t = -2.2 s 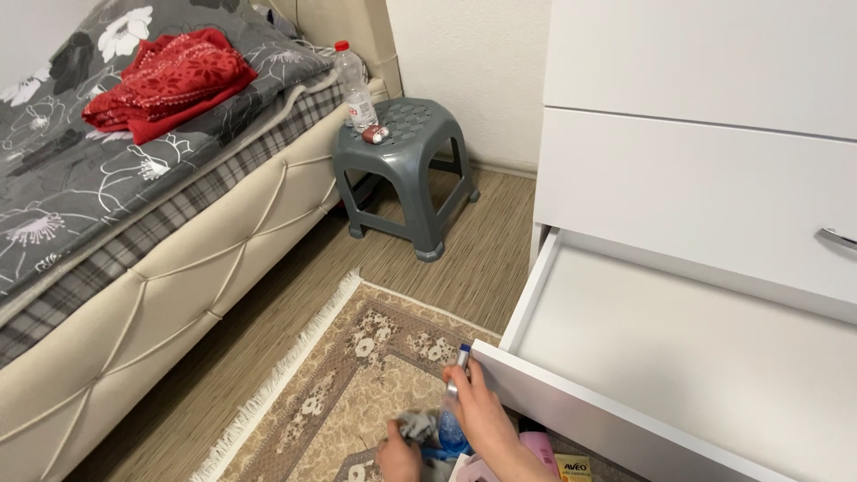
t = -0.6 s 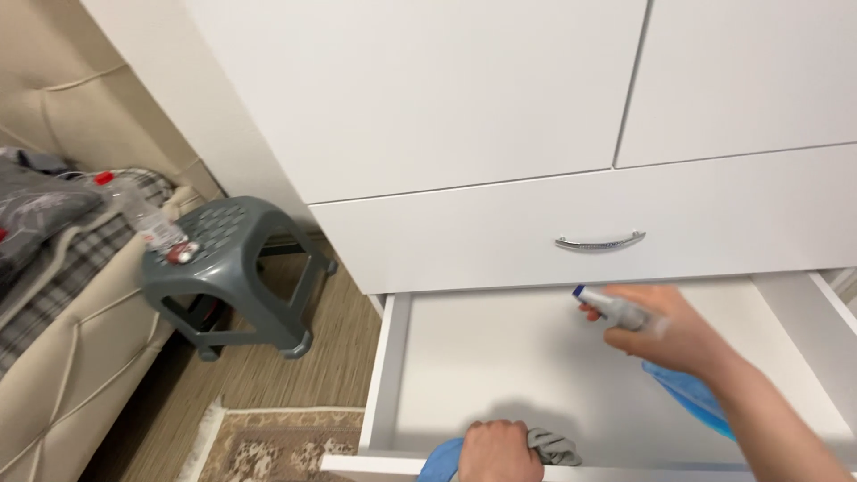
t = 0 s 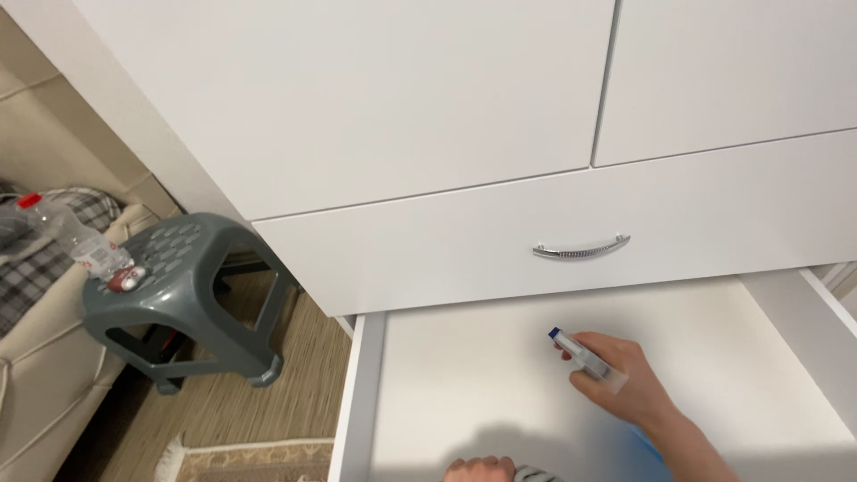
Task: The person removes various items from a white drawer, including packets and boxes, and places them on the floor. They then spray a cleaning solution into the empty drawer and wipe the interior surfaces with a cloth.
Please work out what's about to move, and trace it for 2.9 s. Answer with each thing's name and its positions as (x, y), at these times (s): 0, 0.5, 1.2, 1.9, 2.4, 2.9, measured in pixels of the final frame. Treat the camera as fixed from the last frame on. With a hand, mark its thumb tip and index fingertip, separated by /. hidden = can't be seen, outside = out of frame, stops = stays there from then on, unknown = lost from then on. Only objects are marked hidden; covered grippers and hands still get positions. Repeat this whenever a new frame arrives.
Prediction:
spray bottle with blue liquid: (629, 428) (623, 431) (627, 444) (629, 450) (633, 444) (619, 438)
grey cloth: (533, 475) (535, 478) outside outside outside (492, 462)
left hand: (514, 477)/(493, 481) outside/(495, 471) outside/(502, 479) outside/(497, 479) outside/(492, 480) (496, 437)/(483, 440)
right hand: (572, 377)/(564, 358) (571, 371)/(565, 336) (584, 375)/(573, 343) stops

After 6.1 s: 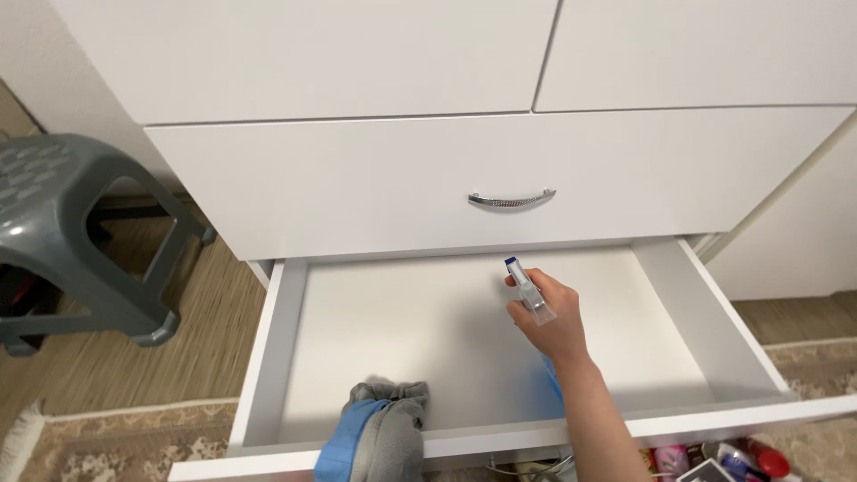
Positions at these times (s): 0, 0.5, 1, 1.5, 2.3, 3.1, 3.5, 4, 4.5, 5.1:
spray bottle with blue liquid: (549, 361) (548, 364) (549, 363) (551, 361) (574, 346) (554, 359) (567, 362) (643, 360) (727, 383) (772, 404)
grey cloth: (394, 431) (394, 431) (394, 431) (398, 410) (389, 414) (380, 415) (383, 412) (387, 411) (390, 409) (396, 406)
blue cloth: (345, 439) (345, 439) (334, 456) (322, 473) outside outside outside outside outside outside
right hand: (518, 303)/(510, 285) (516, 305)/(509, 286) (519, 304)/(512, 284) (520, 305)/(513, 285) (488, 299)/(479, 291) (454, 315)/(459, 318) (479, 300)/(488, 302) (565, 299)/(575, 308) (649, 307)/(657, 309) (701, 324)/(713, 335)

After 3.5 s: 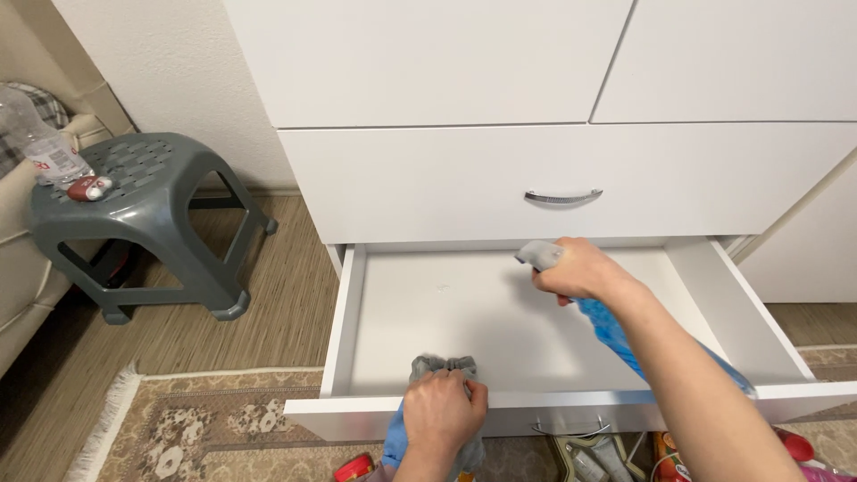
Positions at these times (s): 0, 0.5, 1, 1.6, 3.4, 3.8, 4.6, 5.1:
spray bottle with blue liquid: (619, 335) (684, 342) (762, 367) (804, 392) hidden (530, 461) stops
grey cloth: (446, 378) (449, 377) (452, 375) (457, 373) (455, 382) (469, 408) (560, 317) (586, 345)
blue cloth: (395, 436) (398, 439) (399, 431) (400, 430) (397, 434) (394, 428) (614, 299) (628, 317)
left hand: (469, 383)/(458, 395) (468, 385)/(458, 399) (468, 386)/(459, 396) (466, 387)/(460, 395) (476, 386)/(454, 395) (463, 378)/(455, 388) (548, 245)/(569, 247) (566, 261)/(582, 266)
right hand: (540, 280)/(546, 283) (612, 287)/(621, 296) (689, 299)/(696, 301) (736, 319)/(748, 329) unknown

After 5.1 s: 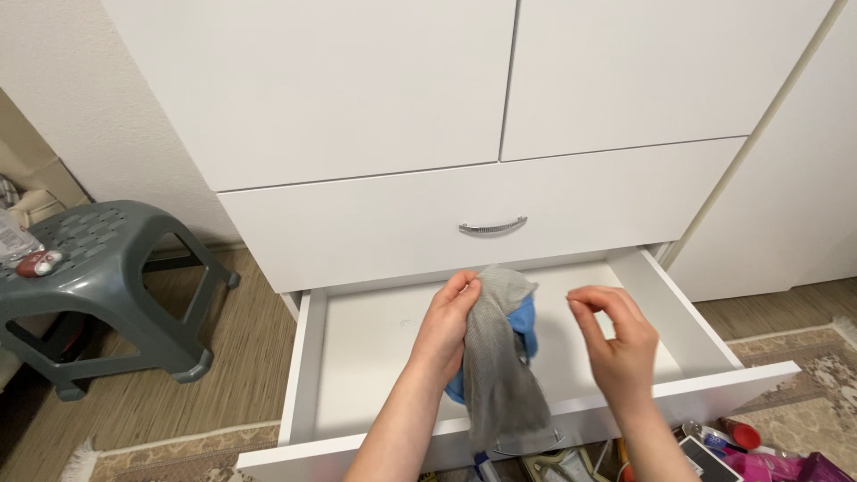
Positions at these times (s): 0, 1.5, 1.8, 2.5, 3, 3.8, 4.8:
grey cloth: (498, 355) (514, 364) (521, 361) (528, 355) (527, 330) (510, 338) (521, 327)
blue cloth: (522, 325) outside hidden hidden hidden hidden hidden
left hand: (475, 280)/(490, 284) (487, 275)/(495, 280) (502, 276)/(491, 300) (509, 288)/(499, 255) (456, 259)/(471, 248) (445, 247)/(452, 241) (474, 272)/(486, 277)
right hand: (565, 303)/(565, 299) (592, 384)/(579, 377) (545, 299)/(533, 300) (524, 293)/(526, 275) (606, 267)/(593, 256) (577, 277)/(582, 241) (567, 278)/(537, 276)

